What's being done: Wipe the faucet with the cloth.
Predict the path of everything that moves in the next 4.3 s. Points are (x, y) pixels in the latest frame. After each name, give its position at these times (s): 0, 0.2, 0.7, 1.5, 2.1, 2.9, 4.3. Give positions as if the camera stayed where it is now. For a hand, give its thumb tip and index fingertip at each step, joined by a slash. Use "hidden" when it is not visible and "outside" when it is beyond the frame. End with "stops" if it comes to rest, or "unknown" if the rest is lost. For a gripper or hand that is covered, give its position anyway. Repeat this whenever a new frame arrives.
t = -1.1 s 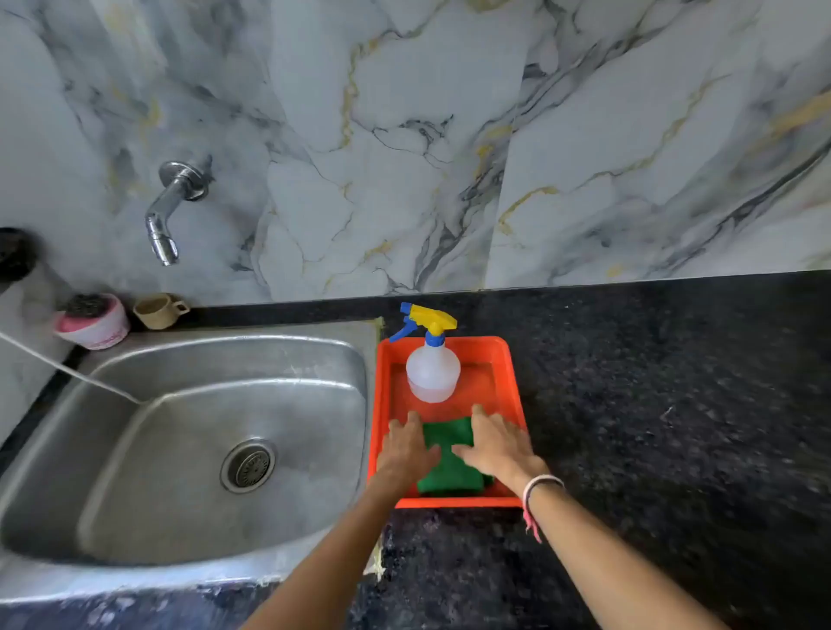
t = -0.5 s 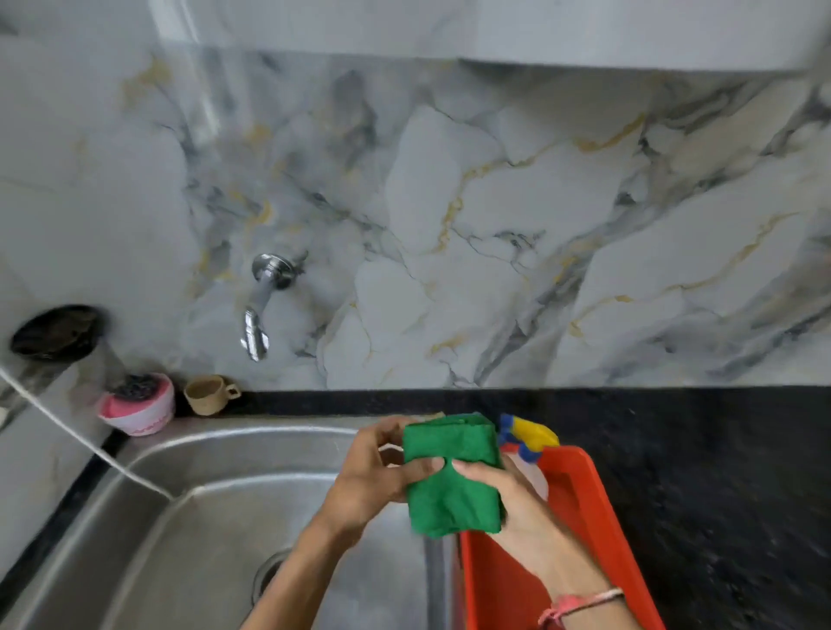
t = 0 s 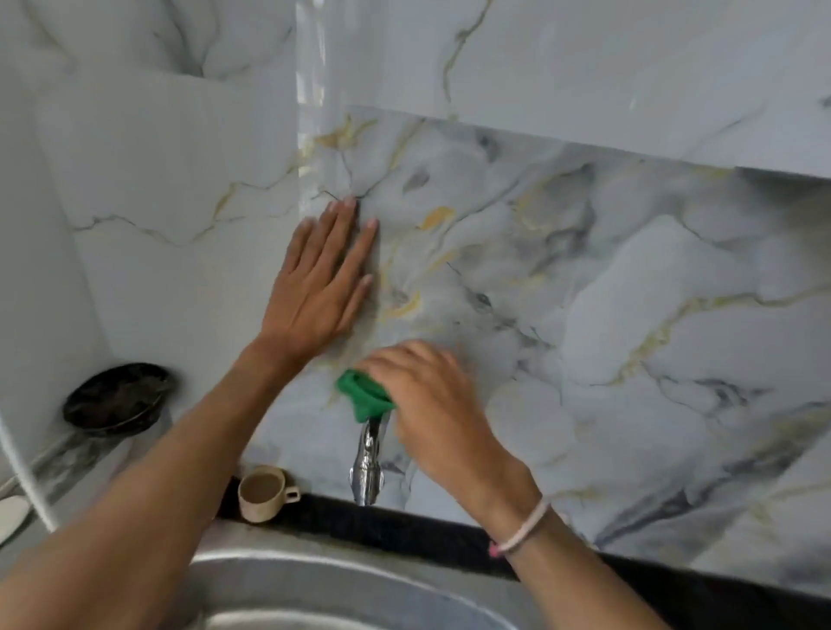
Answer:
green cloth: (366, 394) (350, 402) (417, 400) (454, 419) (341, 423) (380, 443) (362, 501)
right hand: (400, 404)/(351, 369) (365, 398)/(349, 393) (424, 421)/(405, 403) (446, 413)/(465, 389) (338, 394)/(365, 362) (398, 390)/(351, 395) (356, 535)/(327, 472)

